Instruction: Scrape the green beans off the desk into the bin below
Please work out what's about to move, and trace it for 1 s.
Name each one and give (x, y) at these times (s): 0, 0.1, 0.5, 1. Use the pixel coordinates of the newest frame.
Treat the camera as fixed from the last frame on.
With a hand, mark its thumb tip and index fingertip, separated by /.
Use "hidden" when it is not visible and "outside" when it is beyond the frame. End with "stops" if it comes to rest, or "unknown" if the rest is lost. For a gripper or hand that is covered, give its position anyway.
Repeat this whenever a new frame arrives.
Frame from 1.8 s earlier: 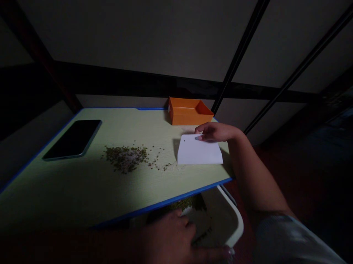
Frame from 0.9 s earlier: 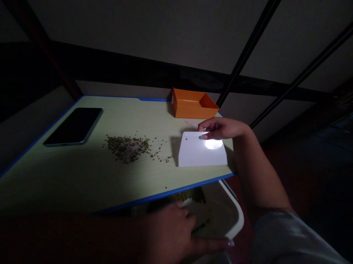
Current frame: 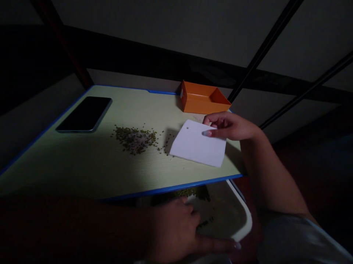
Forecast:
white plastic scraper: (199, 144) (203, 133) (209, 152) (205, 144)
left hand: (201, 253)/(235, 247) (199, 252)/(234, 246) (197, 250)/(233, 244) (193, 252)/(224, 241)
right hand: (204, 137)/(207, 134) (211, 127)/(215, 125) (214, 146)/(222, 140) (207, 138)/(214, 136)

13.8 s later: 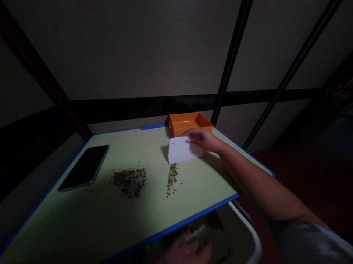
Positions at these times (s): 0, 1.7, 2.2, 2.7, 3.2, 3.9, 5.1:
white plastic scraper: (185, 150) (193, 151) (191, 152) (193, 155) (192, 157) (194, 163) (193, 167)
right hand: (186, 142)/(182, 140) (196, 144)/(191, 142) (194, 145)/(189, 142) (194, 148)/(190, 144) (194, 150)/(190, 147) (195, 154)/(193, 151) (194, 157)/(192, 153)

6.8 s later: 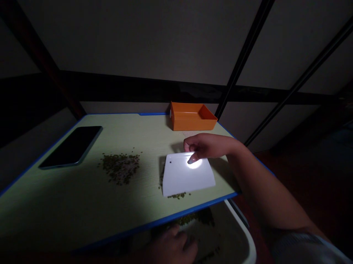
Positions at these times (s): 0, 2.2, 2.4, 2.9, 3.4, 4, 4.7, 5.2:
white plastic scraper: (188, 174) (182, 148) (184, 144) (192, 149) (191, 171) (188, 181) (187, 188) (189, 187)
small cluster of green beans: (171, 194) (167, 174) (167, 174) (167, 174) (170, 188) (178, 207) (181, 211) (182, 211)
left hand: (191, 257)/(191, 246) (187, 254)/(189, 248) (188, 256)/(190, 247) (190, 258)/(191, 249) outside/(193, 254) outside/(195, 251) outside outside
right hand: (190, 164)/(191, 157) (186, 139)/(188, 140) (188, 136)/(190, 137) (195, 140)/(199, 140) (192, 163)/(195, 159) (189, 172)/(193, 167) (187, 176)/(191, 172) (189, 174)/(194, 171)

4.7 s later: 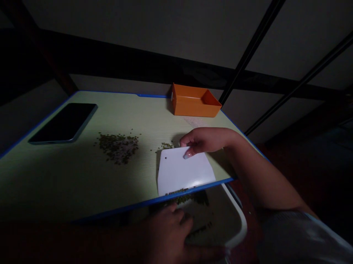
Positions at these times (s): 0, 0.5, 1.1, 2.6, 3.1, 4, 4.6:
white plastic scraper: (185, 171) (187, 170) (187, 171) (178, 139) (177, 143) (180, 143) (177, 148)
small cluster of green beans: (178, 191) (179, 191) (179, 193) (164, 157) (164, 163) (166, 163) (165, 169)
left hand: (200, 258)/(229, 251) (198, 261)/(228, 251) (197, 260)/(227, 249) (185, 238)/(182, 232) stops
right hand: (186, 159)/(190, 157) (188, 158)/(193, 156) (188, 158)/(193, 156) (181, 129)/(184, 132) (180, 132)/(185, 135) (183, 133)/(189, 135) (181, 139)/(187, 140)

